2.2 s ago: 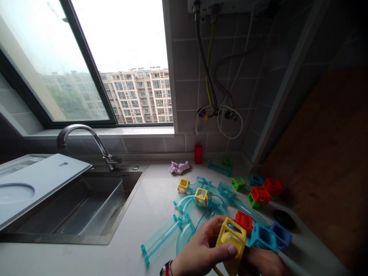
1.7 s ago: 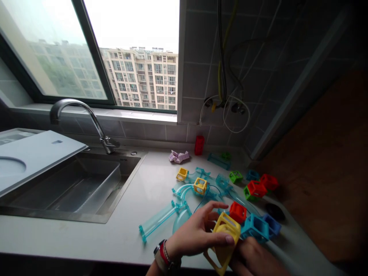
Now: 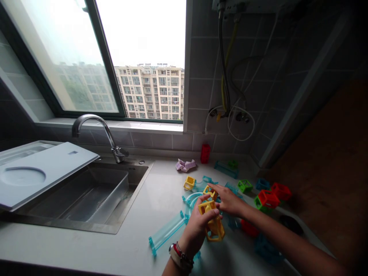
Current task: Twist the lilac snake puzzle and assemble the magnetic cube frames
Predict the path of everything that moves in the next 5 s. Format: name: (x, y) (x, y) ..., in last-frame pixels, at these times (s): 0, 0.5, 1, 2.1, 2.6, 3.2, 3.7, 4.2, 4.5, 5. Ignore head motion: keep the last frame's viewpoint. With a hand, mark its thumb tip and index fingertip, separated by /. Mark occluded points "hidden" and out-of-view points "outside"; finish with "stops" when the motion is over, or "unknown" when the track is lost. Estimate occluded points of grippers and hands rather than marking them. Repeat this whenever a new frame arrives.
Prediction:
yellow double cube frame block: (212, 221) (212, 219) (213, 220) (210, 216) (215, 227) (214, 228) (211, 227) (210, 225) (211, 228) (217, 234)
yellow magnetic cube frame: (210, 192) (213, 188) (216, 190) (243, 219) (239, 214) (234, 216) (229, 218) (226, 216) (228, 219) (234, 223)
left hand: (218, 210)/(209, 197) (217, 207)/(205, 195) (217, 207)/(205, 194) (210, 197)/(206, 191) (221, 207)/(217, 201) (222, 212)/(216, 204) (221, 211)/(214, 203) (218, 210)/(212, 202) (218, 208)/(215, 206) (222, 213)/(220, 209)
right hand: (215, 204)/(206, 185) (213, 195)/(211, 180) (215, 190)/(212, 187) (246, 219)/(243, 208) (229, 218)/(235, 199) (229, 220)/(232, 200) (232, 226)/(234, 201) (232, 230)/(233, 209) (233, 231)/(234, 214) (235, 232)/(235, 222)

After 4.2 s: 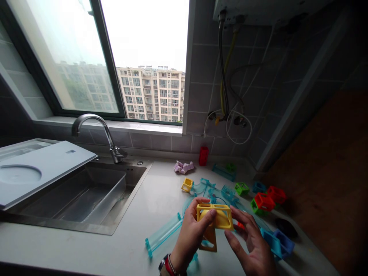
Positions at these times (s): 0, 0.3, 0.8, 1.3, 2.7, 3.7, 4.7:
yellow double cube frame block: (207, 226) (208, 229) (214, 235) (216, 233) (220, 241) (216, 250) (218, 254)
yellow magnetic cube frame: (223, 217) (225, 220) (230, 224) (229, 217) (238, 229) (234, 239) (236, 242)
left hand: (215, 211)/(210, 204) (215, 209)/(212, 208) (219, 214)/(217, 211) (218, 214)/(215, 204) (224, 220)/(225, 217) (217, 211)/(223, 217) (217, 210)/(223, 220)
right hand: (228, 231)/(230, 211) (229, 233)/(231, 216) (232, 234)/(232, 224) (236, 234)/(241, 233) (224, 244)/(223, 258) (226, 260)/(218, 263) (225, 255)/(218, 260)

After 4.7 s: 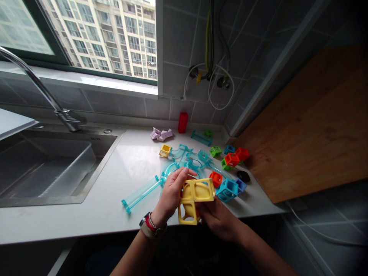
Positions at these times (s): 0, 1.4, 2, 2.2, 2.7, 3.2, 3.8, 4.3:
yellow double cube frame block: (187, 202) (188, 201) (186, 168) (185, 169) (188, 172) (176, 173) (173, 172) (173, 171)
yellow magnetic cube frame: (204, 191) (202, 187) (202, 177) (203, 174) (204, 174) (199, 177) (193, 176) (192, 174)
yellow magnetic cube frame: (166, 151) (166, 151) (166, 151) (166, 151) (166, 151) (166, 151) (164, 150) (168, 138)
left hand: (189, 169)/(194, 177) (187, 168)/(196, 179) (189, 169)/(183, 157) (195, 174)/(192, 165) (199, 176)/(193, 168) (190, 182)/(188, 168) (182, 179)/(183, 166) (181, 176)/(181, 165)
right hand: (194, 202)/(188, 206) (196, 203)/(190, 204) (208, 177)/(207, 168) (210, 170)/(208, 163) (211, 169)/(208, 164) (188, 132)/(183, 137) (165, 155)/(167, 154) (168, 136)/(171, 142)

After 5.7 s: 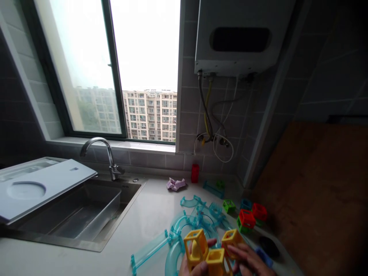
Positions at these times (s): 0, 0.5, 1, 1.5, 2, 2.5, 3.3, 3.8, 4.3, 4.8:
yellow double cube frame block: (196, 249) outside outside outside outside outside outside outside outside outside
yellow magnetic cube frame: (217, 262) outside outside outside outside outside outside outside outside outside
yellow magnetic cube frame: hidden hidden outside outside outside outside (309, 275) outside outside outside

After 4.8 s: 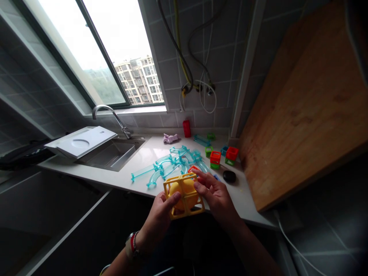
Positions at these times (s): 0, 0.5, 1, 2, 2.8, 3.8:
yellow double cube frame block: (175, 198) (174, 201) (170, 201) (171, 202) (182, 189) (171, 206)
yellow magnetic cube frame: (194, 204) (194, 206) (190, 208) (188, 210) (199, 195) (187, 211)
yellow magnetic cube frame: (189, 184) (189, 186) (186, 187) (186, 189) (197, 177) (185, 192)
left hand: (181, 192)/(187, 185) (181, 197)/(184, 190) (177, 195)/(177, 184) (177, 200)/(183, 189) (168, 194)/(176, 181) (177, 199)/(187, 193)
right hand: (196, 183)/(192, 171) (193, 185)/(190, 174) (191, 189)/(187, 175) (185, 221)/(187, 176) (193, 208)/(200, 165) (183, 228)/(184, 179)

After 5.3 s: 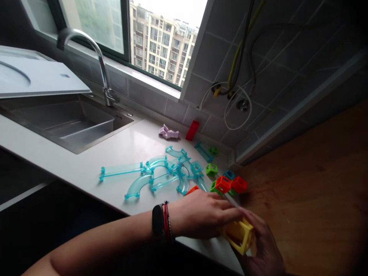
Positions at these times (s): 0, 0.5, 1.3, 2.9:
yellow double cube frame block: (229, 227) (231, 171) (200, 135) (204, 139)
yellow magnetic cube frame: (241, 238) (250, 182) (206, 134) (209, 141)
yellow magnetic cube frame: (244, 225) (250, 171) (205, 129) (208, 136)
left hand: (227, 226)/(241, 218) (198, 183)/(201, 172) (170, 170)/(169, 171) (172, 166)/(173, 169)
right hand: (236, 237)/(244, 214) (234, 182)/(252, 174) (203, 134)/(207, 128) (213, 142)/(215, 140)

